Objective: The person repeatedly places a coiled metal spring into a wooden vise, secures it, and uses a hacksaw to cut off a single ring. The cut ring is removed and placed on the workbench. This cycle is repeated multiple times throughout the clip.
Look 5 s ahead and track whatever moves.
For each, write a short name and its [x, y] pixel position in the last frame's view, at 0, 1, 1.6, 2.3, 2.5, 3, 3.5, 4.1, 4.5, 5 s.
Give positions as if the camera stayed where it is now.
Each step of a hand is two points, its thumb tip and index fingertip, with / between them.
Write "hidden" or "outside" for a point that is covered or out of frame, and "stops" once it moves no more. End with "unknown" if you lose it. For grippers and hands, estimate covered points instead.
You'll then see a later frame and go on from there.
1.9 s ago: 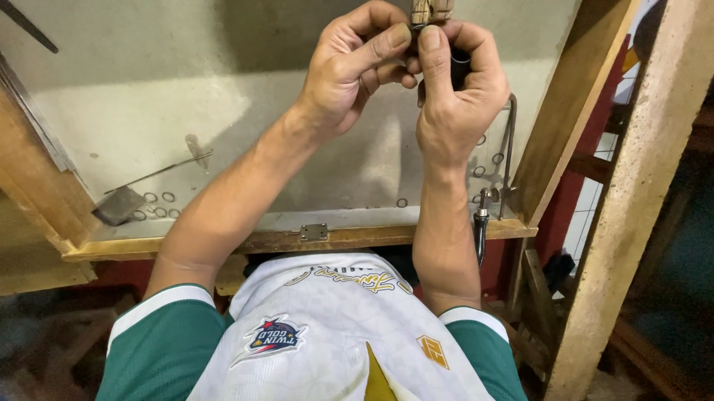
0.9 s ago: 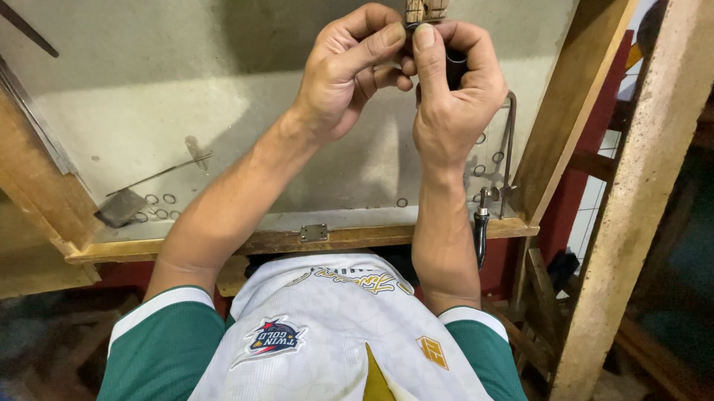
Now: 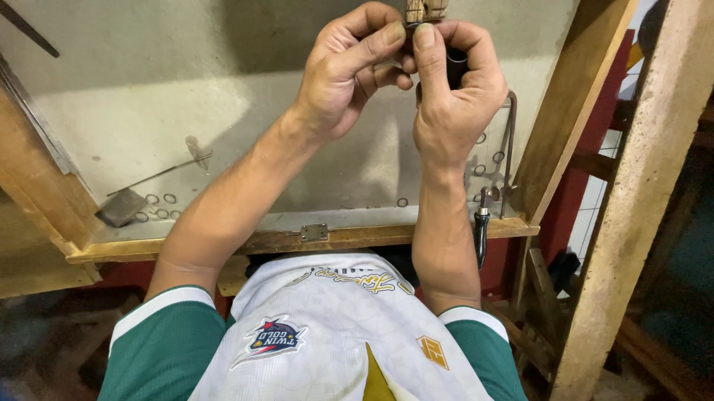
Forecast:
long black coiled spring: [455, 67] [455, 67] [461, 98] [425, 130] [413, 102] [410, 70] [401, 61] [409, 52] [405, 27] [407, 24]
small dark metal ring: [411, 26] [410, 26] [390, 68] [361, 203] stops
left hand: [399, 31]/[403, 36] [397, 31]/[401, 37] [384, 75]/[386, 73] [365, 154]/[369, 146] [390, 106]/[406, 89] [406, 82]/[391, 67] [403, 83]/[394, 57] [382, 67]/[392, 48] [404, 43]/outside [400, 30]/[399, 9]
right hand: [425, 31]/[429, 37] [426, 30]/[426, 39] [437, 85]/[449, 54] [412, 144]/[441, 113] [407, 115]/[441, 99] [419, 81]/[426, 57] [413, 86]/[422, 79] [415, 75]/[425, 67] [420, 46]/[429, 52] [418, 38]/[428, 44]

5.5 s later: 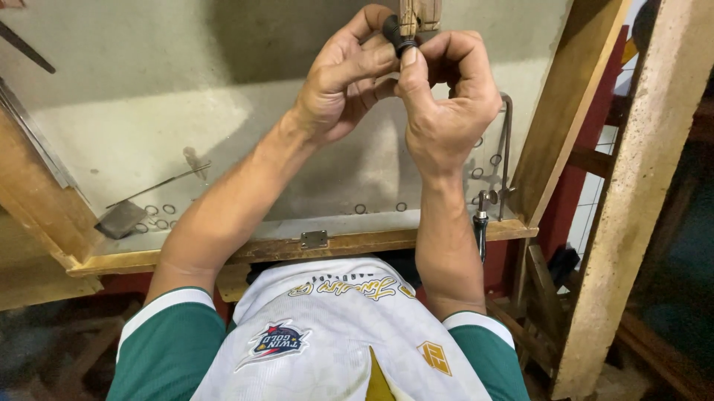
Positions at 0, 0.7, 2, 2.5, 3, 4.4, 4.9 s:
jeweler's hacksaw with black handle: [495, 180] [495, 180] [495, 180] [495, 180] [494, 179] [440, 119] [411, 120]
left hand: [392, 55]/[393, 32] [388, 51]/[374, 54] [397, 47]/[379, 23] stops
right hand: [414, 47]/[421, 56] [416, 43]/[422, 50] [410, 63]/[426, 57] [437, 140]/[447, 134] [467, 216]/[482, 213] [399, 137]/[424, 97] [398, 143]/[413, 114]

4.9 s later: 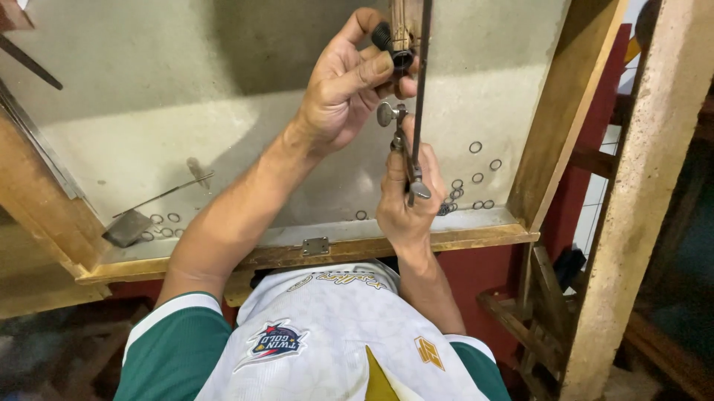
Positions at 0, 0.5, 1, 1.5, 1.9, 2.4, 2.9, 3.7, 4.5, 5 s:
jeweler's hacksaw with black handle: [411, 129] [412, 130] [415, 131] [413, 131] [409, 132] [412, 131] [413, 130] [416, 126] [417, 114] [410, 139]
left hand: [388, 65]/[382, 36] [390, 65]/[383, 39] [388, 58]/[399, 20] [376, 54]/[402, 24] [380, 58]/[403, 34] [390, 57]/[398, 22] [388, 57]/[398, 22] [388, 60]/[396, 26] [388, 53]/[397, 22] [383, 52]/[394, 11]
right hand: [398, 154]/[412, 125] [399, 157]/[413, 122] [401, 159]/[415, 126] [399, 158]/[413, 125] [396, 154]/[412, 123] [395, 157]/[412, 125] [394, 158]/[410, 125] [393, 153]/[406, 120] [392, 141]/[403, 103] [388, 163]/[404, 131]

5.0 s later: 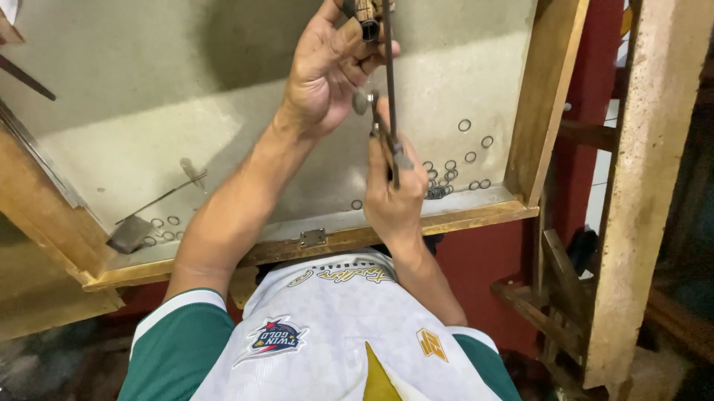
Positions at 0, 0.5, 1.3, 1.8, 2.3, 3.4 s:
jeweler's hacksaw with black handle: [386, 114] [389, 119] [387, 105] [389, 100] [389, 132] [373, 164]
short dark coil of rings: hidden hidden hidden hidden [375, 50] [355, 128]
left hand: [354, 32]/outside [358, 35]/outside [358, 31]/outside [358, 33]/outside [363, 57]/[363, 9] [347, 133]/[340, 133]
right hand: [371, 143]/[383, 109] [376, 150]/[387, 117] [374, 137]/[382, 102] [375, 135]/[384, 99] [381, 162]/[391, 127] [365, 190]/[371, 162]

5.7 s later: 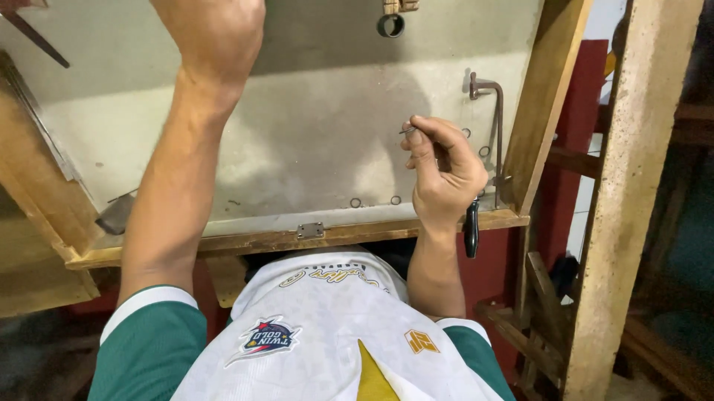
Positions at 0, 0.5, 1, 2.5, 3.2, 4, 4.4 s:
short dark coil of rings: [407, 130] [401, 143] [401, 152] [403, 171] [402, 158] [392, 168] [388, 169]
right hand: [414, 132]/[417, 123] [411, 136]/[413, 128] [390, 142]/[410, 128] [393, 156]/[404, 152] [392, 147]/[407, 139] [400, 157]/[408, 155] [397, 157]/[404, 154]

